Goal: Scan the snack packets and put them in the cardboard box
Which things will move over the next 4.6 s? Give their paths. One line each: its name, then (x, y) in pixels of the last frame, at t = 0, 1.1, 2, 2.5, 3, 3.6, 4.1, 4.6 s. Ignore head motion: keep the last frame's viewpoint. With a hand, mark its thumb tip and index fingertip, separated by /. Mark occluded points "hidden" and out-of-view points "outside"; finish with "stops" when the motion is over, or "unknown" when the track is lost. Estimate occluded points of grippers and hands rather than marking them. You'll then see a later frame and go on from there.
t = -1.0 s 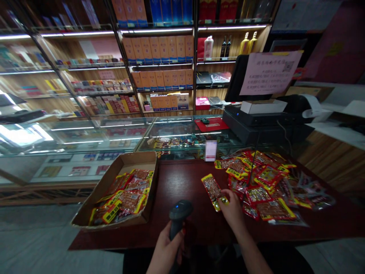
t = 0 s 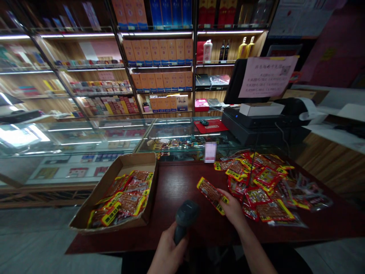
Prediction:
black handheld barcode scanner: (185, 218) (179, 214) (177, 214) (180, 218) (185, 219) (173, 217) stops
long yellow-edged snack packet: hidden (229, 175) (194, 196) (196, 189) (196, 191) (141, 196) (132, 197) (132, 197)
long yellow-edged snack packet: hidden hidden (226, 164) (226, 164) (226, 164) (226, 164) (225, 164) (203, 188)
left hand: (189, 235)/(188, 235) (185, 222)/(183, 224) (181, 224)/(181, 224) (187, 231)/(183, 230) (191, 237)/(188, 239) (180, 223)/(179, 227) (181, 222)/(180, 223) (182, 222)/(180, 223)
right hand: (220, 200)/(216, 190) (223, 179)/(220, 174) (204, 191)/(206, 175) (205, 194)/(202, 191) (205, 196)/(202, 192) (160, 187)/(159, 180) (227, 170)/(225, 164) (209, 196)/(208, 186)

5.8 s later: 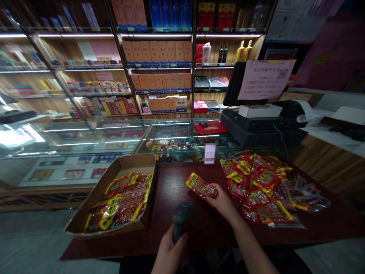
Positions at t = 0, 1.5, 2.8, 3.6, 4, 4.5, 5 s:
black handheld barcode scanner: (182, 218) (185, 219) (175, 219) (176, 220) (176, 219) (179, 217) (184, 217)
long yellow-edged snack packet: (202, 187) (132, 198) hidden hidden hidden hidden hidden
long yellow-edged snack packet: (229, 169) (210, 191) (165, 183) (129, 196) stops
long yellow-edged snack packet: hidden hidden hidden (233, 179) (203, 187) (201, 195) (200, 190)
left hand: (189, 231)/(187, 233) (192, 234)/(190, 232) (182, 227)/(181, 229) (181, 228)/(181, 230) (180, 227)/(180, 229) (186, 229)/(184, 229) (192, 233)/(188, 236)
right hand: (205, 197)/(206, 186) (215, 202)/(214, 187) (174, 194)/(178, 176) (219, 185)/(220, 183) (208, 184)/(210, 174) (205, 192)/(209, 177) (206, 193)/(208, 188)

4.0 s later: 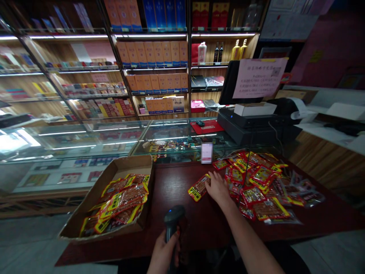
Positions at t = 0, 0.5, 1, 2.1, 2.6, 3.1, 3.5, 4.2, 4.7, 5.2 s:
black handheld barcode scanner: (173, 221) (176, 218) (181, 218) (174, 217) (173, 217) (177, 219) (184, 226) (175, 223) stops
long yellow-edged snack packet: (201, 187) (199, 195) (198, 190) (121, 199) hidden hidden hidden hidden hidden hidden
small red snack packet: (220, 164) (220, 164) (220, 164) (220, 164) (199, 187) (200, 190) (204, 191) (181, 190) (125, 184) (125, 184)
left hand: (178, 228)/(178, 230) (183, 230)/(182, 231) (189, 234)/(185, 237) (179, 224)/(179, 226) (180, 225)/(178, 226) (183, 230)/(182, 230) (186, 247)/(186, 237) (182, 232)/(180, 236) (181, 230)/(179, 231) (182, 230)/(180, 233)
right hand: (205, 184)/(207, 174) (203, 192)/(207, 177) (203, 193)/(206, 188) (194, 170)/(195, 164) (193, 195)/(193, 186) (204, 194)/(202, 178) (208, 189)/(206, 181) (185, 184)/(185, 176) (200, 180)/(202, 169) (201, 192)/(202, 185)

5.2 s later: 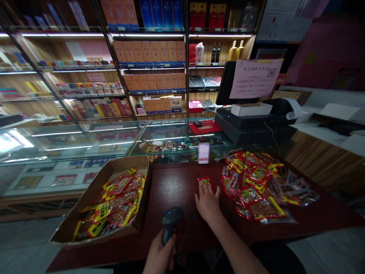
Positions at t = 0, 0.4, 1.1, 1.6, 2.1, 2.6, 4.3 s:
black handheld barcode scanner: (172, 222) (174, 224) (181, 226) (172, 222) (170, 222) (170, 221) (177, 222)
small red snack packet: (205, 185) (201, 187) (198, 186) (175, 183) (132, 189) stops
left hand: (178, 231)/(177, 234) (181, 235)/(179, 237) (187, 241)/(186, 242) (178, 232)/(176, 233) (175, 231)/(175, 231) (175, 230)/(176, 231) (183, 236)/(181, 236)
right hand: (198, 193)/(199, 186) (200, 192)/(201, 179) (201, 185)/(203, 182) (178, 181)/(182, 177) (192, 167)/(191, 161) (227, 172)/(223, 171) unknown

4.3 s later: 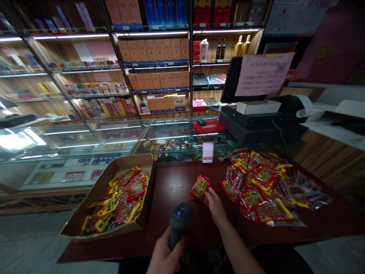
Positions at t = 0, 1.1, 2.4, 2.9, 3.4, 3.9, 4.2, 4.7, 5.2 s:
black handheld barcode scanner: (180, 221) (172, 221) (177, 221) (188, 224) stops
small red snack packet: hidden (151, 183) (135, 189) hidden hidden hidden hidden hidden hidden
small red snack packet: (229, 190) (229, 190) hidden (208, 186) (207, 188) (206, 189) stops
left hand: (187, 235)/(184, 235) (180, 228)/(179, 232) (184, 232)/(182, 233) (195, 240)/(193, 238) (193, 240)/(192, 242) (194, 241)/(192, 239) stops

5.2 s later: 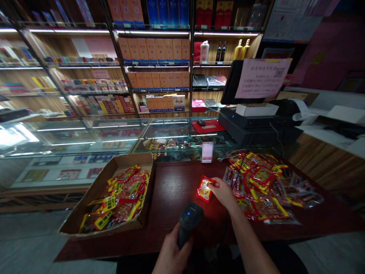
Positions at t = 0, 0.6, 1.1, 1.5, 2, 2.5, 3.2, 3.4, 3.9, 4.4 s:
black handheld barcode scanner: (189, 221) (191, 219) (192, 220) (192, 220) (192, 219) (186, 220) (195, 218) (195, 219) (195, 219) (179, 221)
small red snack packet: (205, 189) (204, 190) (202, 192) (201, 192) (202, 192) (205, 190) (205, 191) (204, 192) (203, 191) (146, 184)
left hand: (194, 238)/(193, 234) (195, 238)/(195, 230) (197, 236)/(195, 231) (198, 235)/(197, 233) (198, 236)/(196, 234) (189, 244)/(190, 239) (200, 233)/(199, 230) (200, 233)/(199, 229) (200, 235)/(197, 232) (188, 227)/(186, 226)
right hand: (208, 184)/(208, 182) (207, 185)/(206, 183) (204, 187)/(203, 184) (204, 187)/(204, 185) (205, 187)/(204, 185) (208, 186)/(206, 184) (206, 187)/(205, 184) (206, 188)/(205, 184) (208, 188)/(207, 184) (152, 182)/(155, 175)

